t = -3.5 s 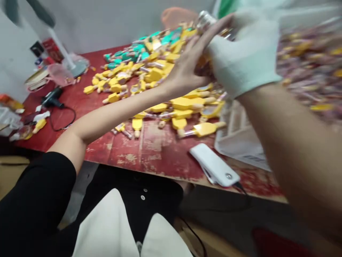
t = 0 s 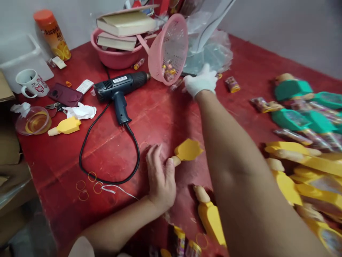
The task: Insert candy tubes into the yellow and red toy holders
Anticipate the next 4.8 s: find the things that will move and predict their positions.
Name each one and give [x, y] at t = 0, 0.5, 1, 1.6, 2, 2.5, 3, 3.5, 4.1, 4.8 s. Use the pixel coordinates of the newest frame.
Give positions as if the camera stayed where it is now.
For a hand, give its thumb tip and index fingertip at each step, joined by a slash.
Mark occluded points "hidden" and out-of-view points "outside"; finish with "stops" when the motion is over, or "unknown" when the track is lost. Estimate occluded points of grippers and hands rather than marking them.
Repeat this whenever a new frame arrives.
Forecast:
candy tube with yellow cap: [232, 84] [218, 77] [196, 79] [190, 110] [190, 110] [190, 111] [178, 135] [190, 141] [217, 155] [203, 177]
candy tube with yellow cap: [218, 76] [207, 82] [196, 95] [182, 111] [182, 111] [182, 112] [177, 155] [173, 175] stops
candy tube with yellow cap: [176, 85] [176, 85] [177, 95] [163, 138] [163, 138] [163, 138] [153, 144] [159, 144] [164, 145] [154, 144]
candy tube with yellow cap: [187, 85] hidden hidden [193, 135] stops
left hand: [166, 160]/[160, 145] [167, 166]/[162, 150] [168, 165]/[164, 150] [172, 165]/[169, 149] [172, 165]/[171, 150] [168, 160]/[168, 147] [150, 142]/[158, 134] [154, 144]/[165, 138] [157, 145]/[172, 140] [144, 140]/[158, 137]
right hand: [181, 78]/[194, 71] [202, 75]/[223, 69] [173, 89]/[184, 87] [238, 99]/[249, 93] [212, 105]/[211, 104] [180, 116]/[181, 109] [177, 134]/[169, 132] [192, 136]/[179, 137] [213, 153]/[207, 150] [215, 179]/[211, 169]

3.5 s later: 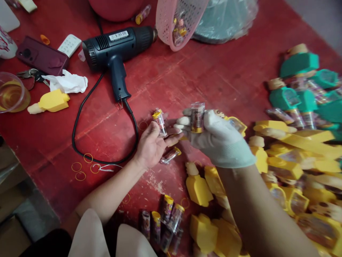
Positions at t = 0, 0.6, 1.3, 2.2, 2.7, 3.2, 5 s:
pink strainer basket: [181, 18] [181, 18] [181, 18] [181, 18] [181, 18] [181, 18] [186, 26]
candy tube with yellow cap: [197, 118] [221, 132] [197, 153] [209, 103] [202, 111] [193, 122] hidden
candy tube with yellow cap: [160, 122] [165, 123] [154, 123] [144, 120] [128, 125] [140, 122] hidden
candy tube with yellow cap: [199, 112] [199, 112] [199, 112] [200, 100] [156, 118] [172, 124] hidden
left hand: [156, 122]/[170, 115] [159, 123]/[176, 118] [144, 118]/[160, 115] [155, 116]/[155, 111] [143, 109]/[143, 107] [162, 114]/[158, 116] [143, 121]/[140, 109]
right hand: [205, 112]/[186, 113] [221, 131]/[211, 128] [210, 156]/[207, 146] [192, 113]/[193, 106] [175, 129]/[165, 125] [181, 128]/[182, 118] [227, 28]/[207, 39]

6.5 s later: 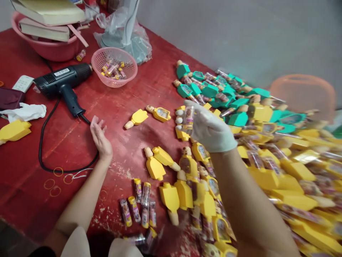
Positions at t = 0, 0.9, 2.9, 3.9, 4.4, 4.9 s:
yellow toy holder: [169, 198] [169, 198] [202, 256] outside outside outside
candy tube with yellow cap: [189, 119] outside outside hidden outside outside
left hand: [94, 125]/[95, 117] outside outside outside outside outside
right hand: [195, 115]/[185, 103] outside outside unknown

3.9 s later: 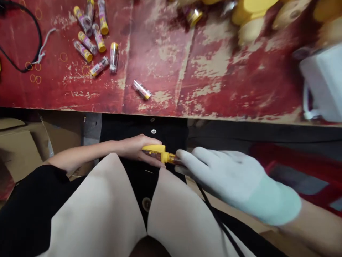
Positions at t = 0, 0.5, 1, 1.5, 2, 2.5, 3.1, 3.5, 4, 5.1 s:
yellow toy holder: [154, 151] [157, 157] [145, 133] [149, 142] [157, 148] [160, 154] [157, 140] [154, 138] hidden hidden
yellow toy holder: outside outside outside outside outside outside outside outside outside [150, 107]
candy tube with yellow cap: hidden [179, 164] [167, 143] [168, 150] [179, 156] [181, 162] [181, 143] [172, 141] hidden hidden
candy tube with yellow cap: [142, 90] [142, 90] [142, 90] [142, 90] [142, 90] [142, 90] [142, 90] [142, 90] [142, 90] [184, 78]
left hand: [167, 172]/[158, 160] [168, 172]/[158, 161] [159, 149]/[152, 143] [166, 156]/[154, 146] [170, 168]/[159, 155] [168, 171]/[159, 159] [161, 149]/[152, 138] [156, 150]/[150, 138] [109, 74]/[99, 47] [156, 110]/[152, 102]

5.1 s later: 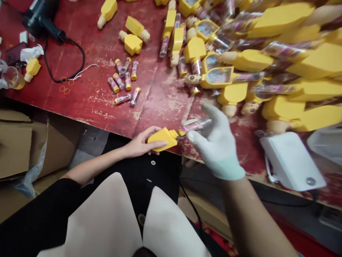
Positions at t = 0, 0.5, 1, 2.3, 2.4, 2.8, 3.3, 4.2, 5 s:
yellow toy holder: [162, 139] [155, 173] [156, 183] [155, 189] [158, 187] [158, 182] [151, 161] [159, 152] [189, 83]
candy tube with yellow cap: [193, 127] [186, 161] [179, 194] [175, 198] [179, 197] [175, 190] [164, 159] [168, 158] [211, 72]
left hand: [169, 143]/[163, 136] [168, 185]/[158, 175] [166, 198]/[156, 185] [166, 204]/[151, 188] [167, 203]/[152, 185] [166, 196]/[152, 177] [157, 167]/[148, 163] [154, 159]/[152, 144] [181, 89]/[174, 81]

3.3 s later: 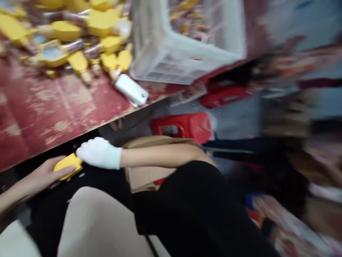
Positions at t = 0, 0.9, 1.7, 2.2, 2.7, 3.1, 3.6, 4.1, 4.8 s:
yellow toy holder: [68, 166] [66, 153] [40, 85] [40, 86] [41, 88] stops
candy tube with yellow cap: [80, 154] [82, 150] [55, 68] [54, 67] [54, 70] stops
left hand: [82, 164]/[80, 165] [74, 161]/[68, 148] [46, 91]/[37, 86] [45, 92]/[36, 87] [46, 92]/[37, 88] [47, 93]/[37, 89] [47, 93]/[37, 89] [47, 93]/[39, 91] [47, 93]/[40, 92]
right hand: [86, 157]/[88, 155] [76, 159]/[81, 148] [86, 99]/[85, 91] stops

